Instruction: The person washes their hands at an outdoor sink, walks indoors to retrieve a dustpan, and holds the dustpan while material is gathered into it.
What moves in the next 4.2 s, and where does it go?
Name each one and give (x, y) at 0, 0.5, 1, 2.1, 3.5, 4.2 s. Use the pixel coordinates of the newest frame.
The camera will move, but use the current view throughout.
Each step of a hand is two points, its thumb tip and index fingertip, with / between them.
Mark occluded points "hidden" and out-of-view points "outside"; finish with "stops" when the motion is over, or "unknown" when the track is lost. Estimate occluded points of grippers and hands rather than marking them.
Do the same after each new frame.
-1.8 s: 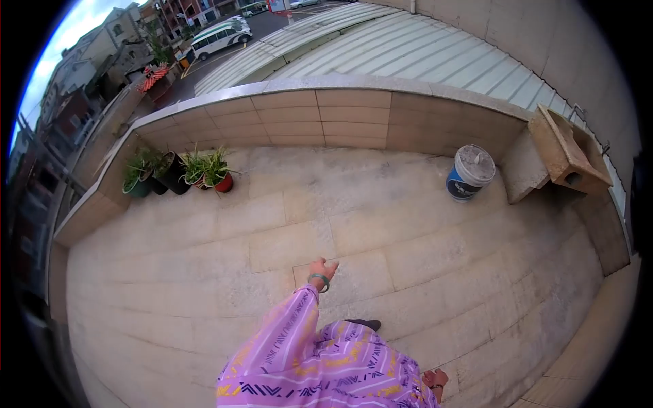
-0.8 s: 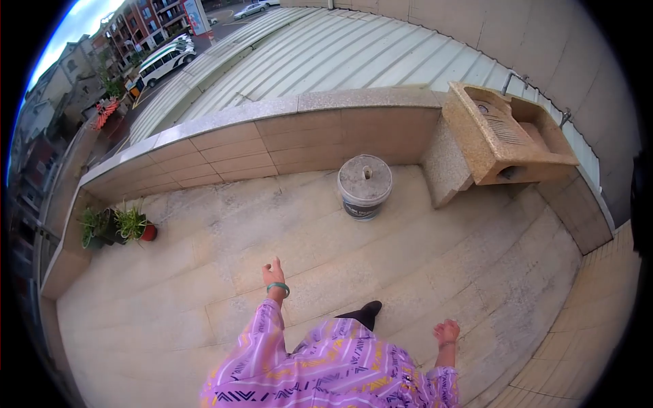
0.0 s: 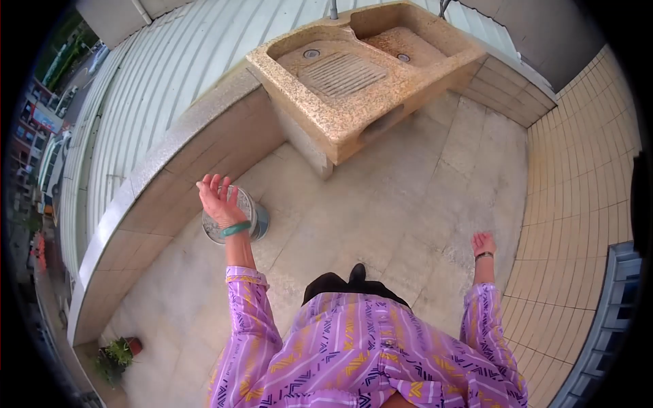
left hand: (200, 186)/(211, 178) (206, 129)/(215, 128) (261, 50)/(262, 53) (359, 5)/(362, 13) (363, 5)/(362, 6) (370, 8)/(364, 12)
right hand: (488, 233)/(483, 234) (424, 18)/(421, 23) outside (364, 8)/(358, 11) (371, 1)/(361, 7) (366, 25)/(361, 23)

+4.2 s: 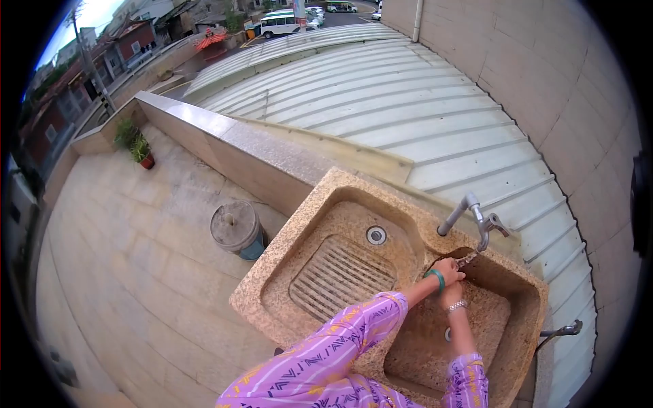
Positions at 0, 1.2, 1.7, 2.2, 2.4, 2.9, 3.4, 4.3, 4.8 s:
left hand: (460, 273)/(455, 268) (447, 269)/(441, 272) (367, 265)/(361, 262) (168, 310)/(166, 305) (162, 321)/(162, 319) (165, 353)/(167, 354) (151, 295)/(153, 298) (173, 241)/(173, 242) (193, 243)/(198, 239)
right hand: (436, 281)/(439, 272) (500, 231)/(504, 225) (483, 224)/(494, 228) (346, 267)/(359, 258) (278, 244)/(283, 243) (256, 234)/(262, 229) (249, 229)/(257, 224) (254, 221)/(259, 217) (252, 218)/(256, 216)

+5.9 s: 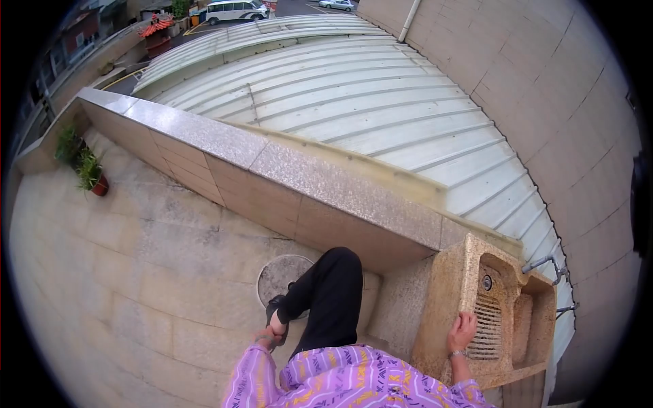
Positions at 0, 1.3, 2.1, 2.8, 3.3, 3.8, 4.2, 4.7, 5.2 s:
left hand: (280, 339)/(271, 332) (274, 362)/(269, 358) (256, 346)/(251, 345) (272, 357)/(268, 356) (285, 353)/(279, 343) (299, 344)/(297, 333) (302, 346)/(303, 337) (299, 347)/(303, 340) (300, 349)/(298, 346)

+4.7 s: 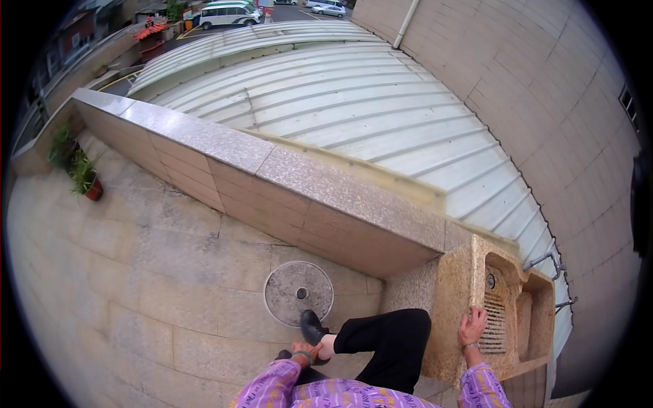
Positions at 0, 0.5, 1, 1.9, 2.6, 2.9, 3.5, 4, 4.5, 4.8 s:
left hand: (314, 354)/(317, 347) (314, 355)/(311, 353) (325, 361)/(323, 353) (332, 369)/(322, 358) (321, 368)/(305, 359) (316, 366)/(307, 355) (313, 366)/(303, 358) (310, 372)/(308, 360) (268, 366)/(265, 364) (253, 394)/(251, 391)

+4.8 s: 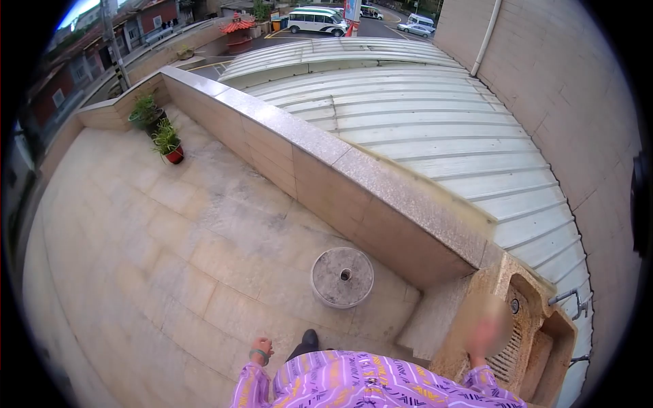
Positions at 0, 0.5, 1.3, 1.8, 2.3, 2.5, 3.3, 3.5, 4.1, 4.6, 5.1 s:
left hand: (270, 341)/(269, 339) (265, 403)/(266, 405) (192, 404)/(196, 407) (146, 368)/(149, 370) (141, 362)/(141, 366) (92, 335)/(94, 337) (87, 320)/(88, 323) (59, 308)/(61, 308) (54, 306)/(55, 307) unknown
right hand: (478, 321)/(486, 314) (476, 326)/(484, 317) (263, 315)/(263, 315) (181, 270)/(186, 274) (115, 254)/(118, 255) (103, 261)/(106, 263) (60, 253)/(62, 253) (57, 255)/(59, 256) (47, 262)/(48, 261) (36, 280)/(37, 281) unknown

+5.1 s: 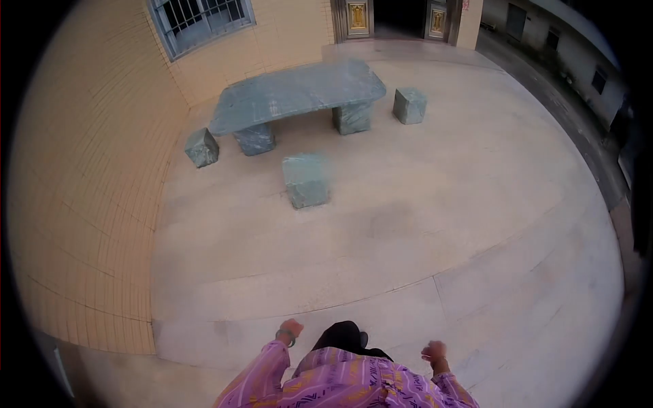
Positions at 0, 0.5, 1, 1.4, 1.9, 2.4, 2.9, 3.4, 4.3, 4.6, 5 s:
left hand: (302, 326)/(298, 329) (342, 228)/(339, 232) (413, 134)/(407, 132) (410, 134)/(406, 134) (440, 78)/(439, 80) (438, 82)/(437, 84) (439, 47)/(438, 48) (427, 49)/(426, 50) (403, 29)/(403, 29) (400, 30)/(400, 30) (388, 15)/(388, 16)
right hand: (430, 343)/(429, 343) (459, 242)/(457, 245) (475, 210)/(476, 213) (481, 115)/(481, 117) (493, 126)/(493, 129) (477, 71)/(477, 73) (477, 76)/(479, 78) (451, 45)/(451, 46) (425, 27)/(425, 28) (412, 18)/(411, 18) (416, 26)/(417, 27)

